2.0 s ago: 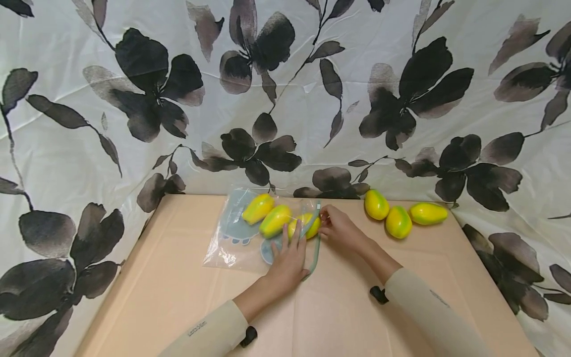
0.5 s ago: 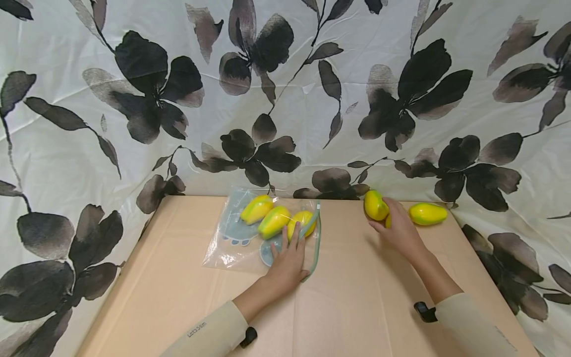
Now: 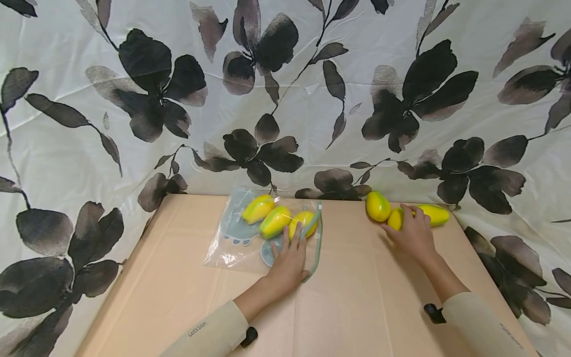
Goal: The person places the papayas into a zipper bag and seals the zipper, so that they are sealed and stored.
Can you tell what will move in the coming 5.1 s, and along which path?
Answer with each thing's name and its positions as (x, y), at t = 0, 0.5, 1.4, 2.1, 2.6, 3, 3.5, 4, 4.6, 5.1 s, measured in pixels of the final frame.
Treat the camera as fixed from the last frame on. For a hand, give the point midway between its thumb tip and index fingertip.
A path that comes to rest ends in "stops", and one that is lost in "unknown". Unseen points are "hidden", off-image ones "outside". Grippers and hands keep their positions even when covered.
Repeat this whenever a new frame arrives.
yellow-green papaya: (399, 220) (398, 221) (402, 224) (378, 228) (348, 240) (328, 247) (313, 247) (306, 247) (293, 244) (290, 243)
right hand: (393, 216) (395, 222) (404, 224) (380, 231) (352, 244) (335, 250) (318, 249) (318, 246) (314, 238) (322, 237)

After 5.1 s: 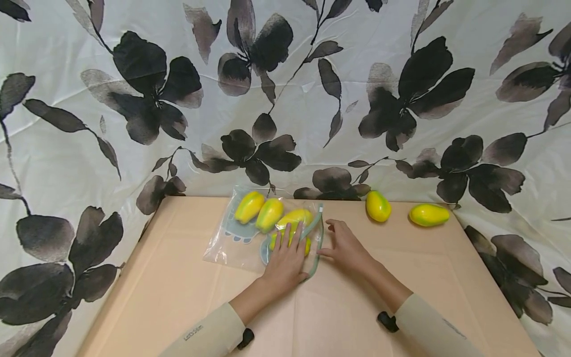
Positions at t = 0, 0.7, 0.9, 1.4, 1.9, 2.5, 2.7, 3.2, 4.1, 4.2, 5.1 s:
yellow-green papaya: (378, 206) (378, 206) (376, 204) (376, 203) (375, 208) (371, 220) (365, 225) (346, 237) (325, 248) (323, 248) (301, 248)
right hand: (321, 237) (366, 211) (375, 202) (378, 201) (378, 207) (374, 222) (370, 227) (352, 241) (334, 249) (330, 250) (314, 248)

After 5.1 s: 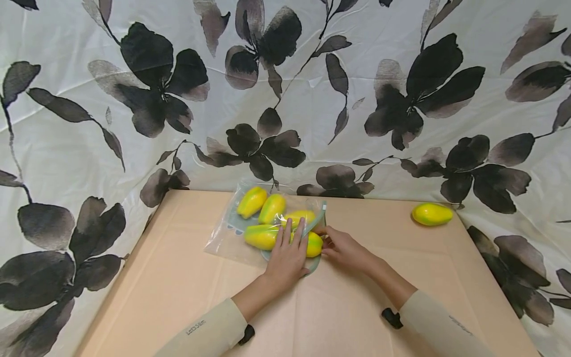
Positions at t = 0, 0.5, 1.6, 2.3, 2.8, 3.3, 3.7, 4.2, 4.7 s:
yellow-green papaya: (432, 213) (432, 213) (432, 213) (432, 213) (429, 213) (430, 215) (428, 220) (412, 224) (379, 236)
right hand: (317, 244) (314, 240) (377, 221) (437, 198) (426, 211) (436, 218) (431, 223) (413, 225) (383, 238)

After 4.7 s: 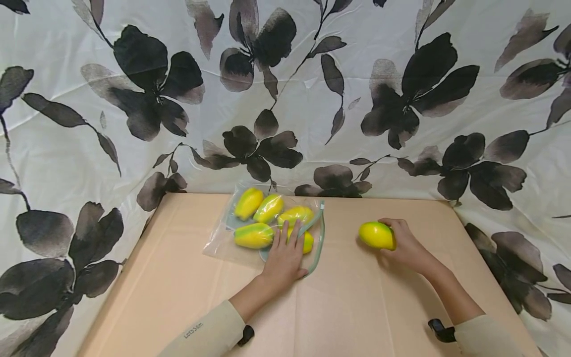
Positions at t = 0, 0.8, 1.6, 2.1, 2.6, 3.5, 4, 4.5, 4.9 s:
yellow-green papaya: (377, 235) (346, 238) (329, 243) (319, 242) (309, 245) (299, 239) stops
right hand: (381, 237) (348, 240) (333, 242) (325, 243) (317, 245) (316, 234) (317, 230) (326, 211) (322, 209)

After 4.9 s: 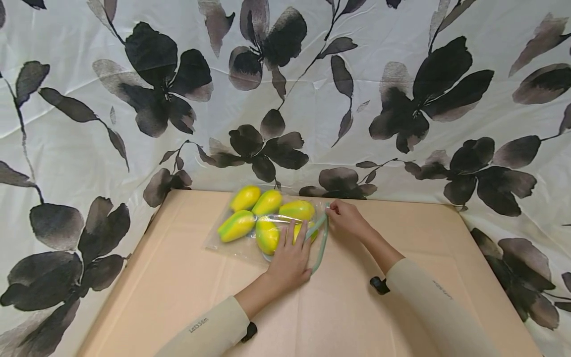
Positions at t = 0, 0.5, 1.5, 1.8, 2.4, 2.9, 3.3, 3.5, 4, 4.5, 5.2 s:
left hand: (310, 254) (317, 255) (315, 192) (320, 197) (320, 199) (319, 197) (316, 193) (312, 190) (308, 186) stops
right hand: (327, 211) (328, 214) (325, 209) (324, 208) (322, 206) (321, 213) (320, 220) (319, 227) (318, 244) (322, 262) (331, 279)

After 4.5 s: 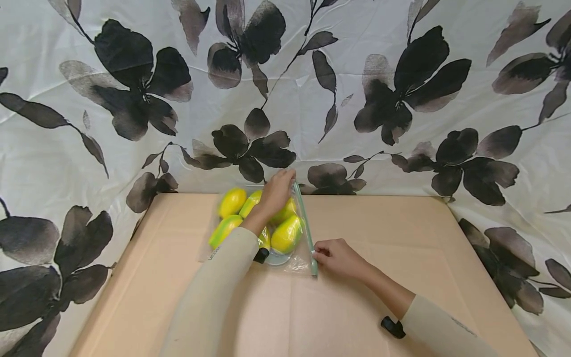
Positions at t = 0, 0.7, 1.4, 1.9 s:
left hand: (291, 181) (292, 183) (295, 192) (269, 198)
right hand: (312, 259) (322, 276) (320, 223) (314, 213)

